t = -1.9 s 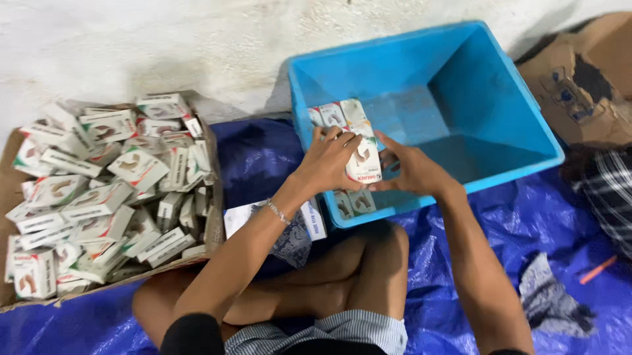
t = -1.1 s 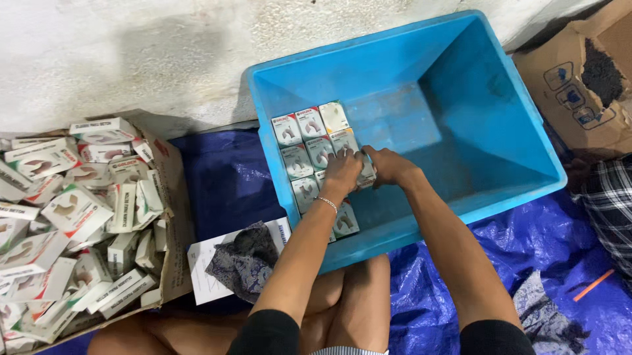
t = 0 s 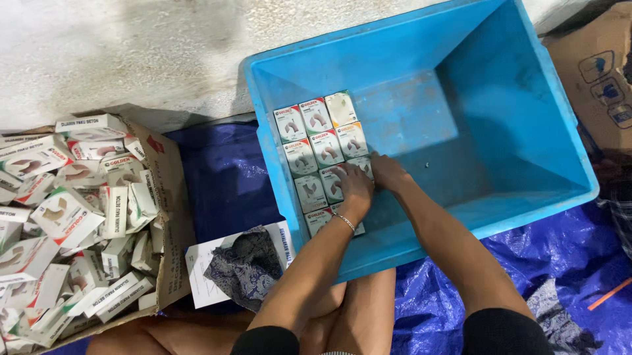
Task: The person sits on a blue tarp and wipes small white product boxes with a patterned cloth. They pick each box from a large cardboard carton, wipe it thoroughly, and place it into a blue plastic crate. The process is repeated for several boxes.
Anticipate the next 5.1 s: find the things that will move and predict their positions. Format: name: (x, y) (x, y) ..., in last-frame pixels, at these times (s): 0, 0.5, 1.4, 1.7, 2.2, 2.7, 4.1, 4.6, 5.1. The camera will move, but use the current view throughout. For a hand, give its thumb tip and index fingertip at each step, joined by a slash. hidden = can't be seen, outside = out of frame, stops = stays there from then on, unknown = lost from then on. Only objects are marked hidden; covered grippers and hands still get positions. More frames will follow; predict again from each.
small white product box: hidden hidden hidden hidden hidden hidden (157, 227) (193, 247) (228, 246)
dark blue patterned cloth: (245, 267) (245, 267) (245, 267) (245, 267) (245, 267) (245, 267) (245, 267) (245, 267) (257, 276)
left hand: (359, 193)/(357, 173) (371, 194)/(359, 178) (355, 191)/(348, 176) (355, 194)/(348, 179) (347, 214)/(340, 214) (252, 236)/(255, 215) (163, 245)/(152, 202) (205, 261)/(198, 231) (235, 266)/(225, 244)
right hand: (378, 182)/(374, 153) (373, 184)/(370, 161) (369, 197)/(372, 152) (374, 197)/(375, 175) (352, 210)/(354, 205) (257, 220)/(250, 214) (159, 253)/(132, 210) (199, 279)/(184, 227) (252, 282)/(263, 247)

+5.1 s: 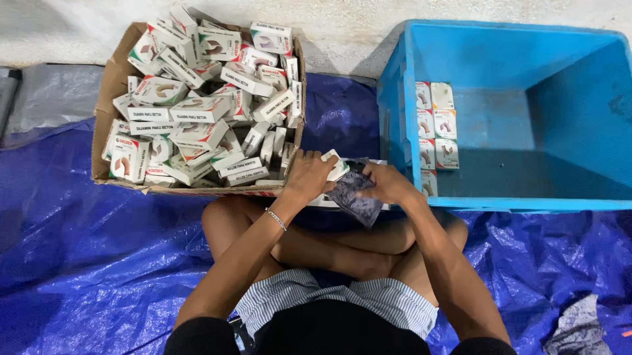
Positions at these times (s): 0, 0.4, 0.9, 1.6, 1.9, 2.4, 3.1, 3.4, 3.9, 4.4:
small white product box: (333, 166) (336, 171) (337, 184) (336, 182) (334, 182) (333, 178) (336, 181) stops
dark blue patterned cloth: (355, 193) (374, 167) (360, 166) (362, 169) (367, 168) (369, 172) (375, 171) (378, 172) (378, 179) (378, 186)
left hand: (333, 185)/(332, 164) (344, 186)/(333, 169) (329, 202)/(331, 157) (331, 206)/(332, 162) stops
right hand: (356, 193)/(367, 172) (386, 161)/(379, 145) (358, 170)/(352, 157) (345, 178)/(344, 169) (342, 186)/(338, 176) (343, 199)/(337, 181) (346, 193)/(347, 171) (342, 186)/(353, 165) (345, 194)/(352, 172) (346, 200)/(352, 184)

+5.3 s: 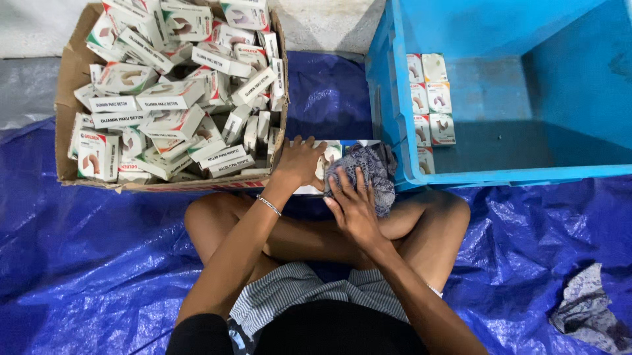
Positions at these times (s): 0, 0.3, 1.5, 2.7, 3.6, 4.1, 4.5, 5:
dark blue patterned cloth: (367, 170) (362, 156) (359, 159) (364, 165) (365, 163) (363, 143) (365, 163) (366, 158)
left hand: (322, 188)/(325, 146) (324, 190)/(324, 145) (320, 191)/(318, 145) (326, 192)/(318, 144) (326, 193)/(320, 144) (327, 193)/(319, 144) (328, 191)/(318, 144) (336, 192)/(302, 155)
right hand: (327, 202)/(330, 179) (328, 176)/(330, 157) (325, 190)/(318, 177) (345, 203)/(340, 183) (348, 199)/(344, 180) (346, 164)/(340, 149) (354, 201)/(341, 190) (339, 209)/(347, 181)

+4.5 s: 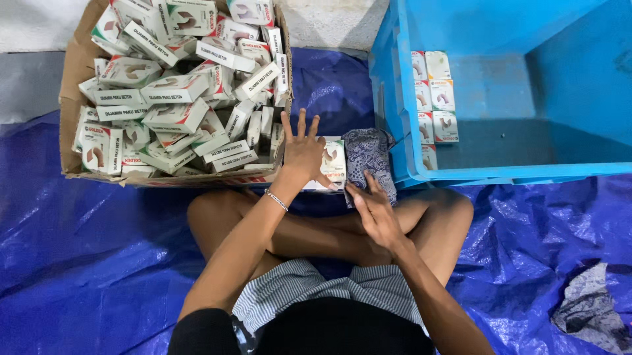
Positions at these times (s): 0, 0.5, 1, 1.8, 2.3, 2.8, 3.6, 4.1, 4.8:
dark blue patterned cloth: (368, 159) (369, 155) (366, 145) (369, 158) (367, 146) (370, 160) (370, 156) stops
left hand: (330, 188)/(321, 141) (339, 188)/(305, 151) (330, 190)/(323, 151) (336, 186)/(316, 159) (335, 183)/(319, 148) (335, 184)/(319, 149) (334, 185)/(316, 147) (333, 183)/(318, 147) (334, 183)/(316, 152)
right hand: (357, 197)/(344, 186) (342, 205)/(350, 177) (353, 164)/(353, 174) (346, 182)/(347, 172) (341, 160)/(342, 144) (347, 187)/(346, 172) (344, 180)/(344, 165) (342, 163)/(340, 153) (339, 176)/(342, 166)

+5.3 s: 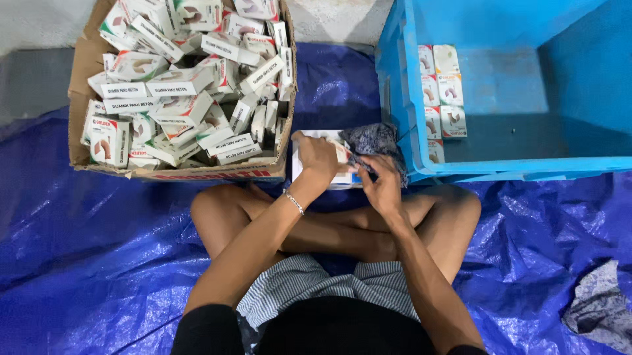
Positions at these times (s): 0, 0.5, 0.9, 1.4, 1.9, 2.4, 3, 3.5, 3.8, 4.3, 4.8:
small white product box: (338, 156) (337, 162) (337, 157) (335, 156) (337, 156) (336, 156) (336, 157) (336, 156) (332, 159) (331, 154) (329, 146)
dark blue patterned cloth: (374, 148) (373, 135) (374, 141) (373, 147) (371, 137) (374, 152) (373, 141) (373, 154) (370, 137) (368, 150) (361, 149)
left hand: (348, 167)/(321, 159) (336, 186)/(325, 140) (340, 180)/(326, 134) (335, 173)/(327, 133) (340, 182)/(326, 134) (340, 182)/(326, 135) (341, 182)/(326, 131) (333, 181)/(327, 133) (334, 183)/(328, 134) (322, 176)/(329, 134) (324, 181)/(329, 133)
right hand: (359, 167)/(359, 159) (351, 144)/(356, 136) (347, 156)/(347, 145) (352, 176)/(346, 165) (344, 152)/(341, 135) (350, 175)/(348, 157) (339, 160)/(336, 143) (342, 181)/(337, 163) (333, 151)/(334, 134) (331, 185)/(325, 172) (347, 168)/(345, 142)

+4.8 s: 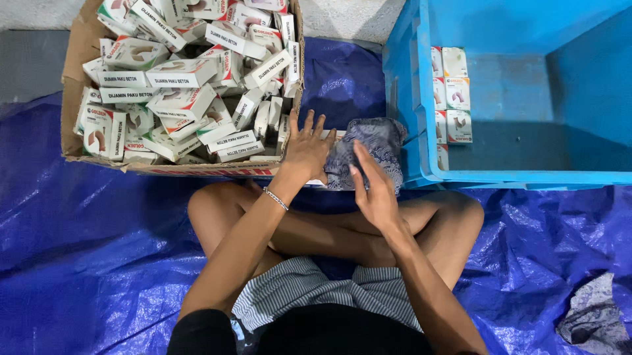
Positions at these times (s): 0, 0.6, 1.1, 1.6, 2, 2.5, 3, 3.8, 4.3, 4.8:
small white product box: (334, 146) (336, 146) hidden hidden hidden hidden (337, 153) (336, 145) (337, 153) (342, 159)
left hand: (327, 182)/(334, 133) (322, 180)/(335, 134) (323, 180)/(335, 134) (326, 184)/(335, 133) (326, 182)/(334, 135) (333, 187)/(333, 135) (326, 182)/(334, 135) (328, 181)/(334, 134) (335, 180)/(321, 134) (342, 164)/(330, 124)
right hand: (353, 170)/(352, 144) (337, 183)/(331, 168) (341, 161)/(340, 146) (345, 167)/(343, 153) (337, 176)/(333, 165) (350, 153)/(351, 139) (349, 182)/(351, 167) (349, 159)/(351, 146) (362, 174)/(360, 159) (368, 162)/(364, 150)

